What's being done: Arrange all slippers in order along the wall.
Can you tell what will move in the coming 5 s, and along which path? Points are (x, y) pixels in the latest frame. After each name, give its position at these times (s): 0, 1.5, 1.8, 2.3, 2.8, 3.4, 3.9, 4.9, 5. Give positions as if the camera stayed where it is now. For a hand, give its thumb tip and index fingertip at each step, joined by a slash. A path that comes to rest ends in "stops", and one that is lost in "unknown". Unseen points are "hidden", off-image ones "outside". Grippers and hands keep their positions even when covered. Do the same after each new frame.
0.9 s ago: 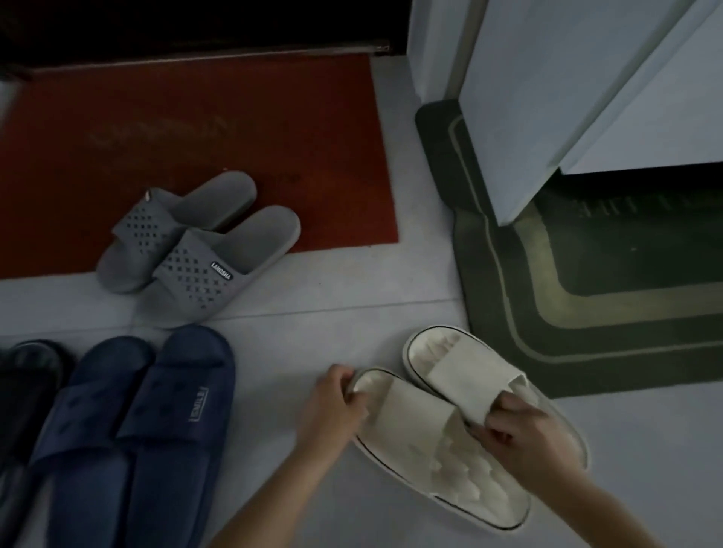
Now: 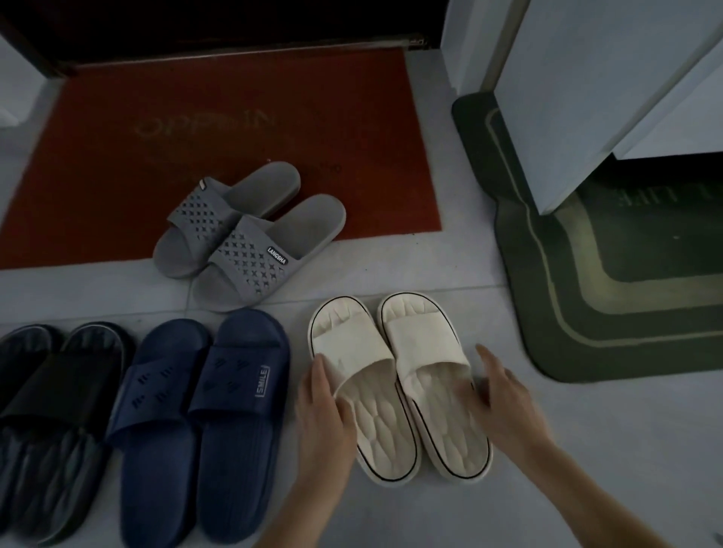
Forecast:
white slipper with black trim: (364, 390) (339, 408) (340, 409) (334, 393) stops
white slipper with black trim: (435, 384) (407, 396) (407, 397) (402, 385) stops
gray perforated slipper: (269, 253) (269, 253) (269, 253) (269, 253) (281, 256) (427, 280) (521, 400) (495, 402) (493, 403)
gray perforated slipper: (224, 216) (224, 216) (224, 216) (224, 216) (220, 210) (435, 190) (589, 358) (562, 390) (562, 391)
left hand: (340, 398)/(316, 356) (330, 396)/(300, 343) (336, 388)/(304, 339) (299, 259)/(263, 230) (205, 263)/(206, 256) (375, 194)/(359, 172) (569, 380)/(531, 308) (498, 387)/(499, 317) (497, 388)/(498, 318)
right hand: (458, 378)/(476, 347) (438, 395)/(431, 381) (436, 395)/(431, 382) (332, 277)/(342, 248) (273, 223)/(253, 217) (444, 219)/(436, 214) (558, 376)/(555, 372) (596, 381)/(591, 380) (593, 382)/(589, 381)

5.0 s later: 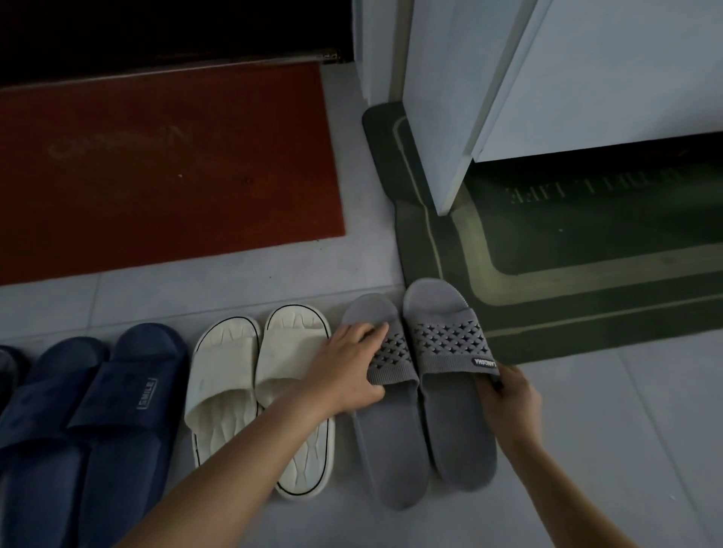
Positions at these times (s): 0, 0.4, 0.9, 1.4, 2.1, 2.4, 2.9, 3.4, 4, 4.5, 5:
gray perforated slipper: (451, 382) (449, 382) (449, 383) (450, 385) (433, 375) (433, 375) (433, 375) (433, 375) (430, 381) (443, 387) (448, 390)
left hand: (381, 383)/(386, 316) (381, 381)/(386, 313) (380, 383)/(385, 314) (382, 383)/(387, 315) (266, 399)/(221, 369) (274, 398)/(224, 348) (254, 388)/(210, 346) (158, 416)/(77, 398) (161, 419)/(93, 392) (389, 392)/(373, 317) (385, 388)/(398, 321)
right hand: (480, 371)/(478, 371) (476, 373)/(478, 380) (477, 375)/(479, 385) (480, 378)/(481, 388) (334, 395)/(351, 337) (312, 389)/(284, 335) (302, 393)/(298, 328) (356, 390)/(381, 337) (356, 394)/(373, 338) (435, 394)/(451, 311) (455, 380)/(449, 318)

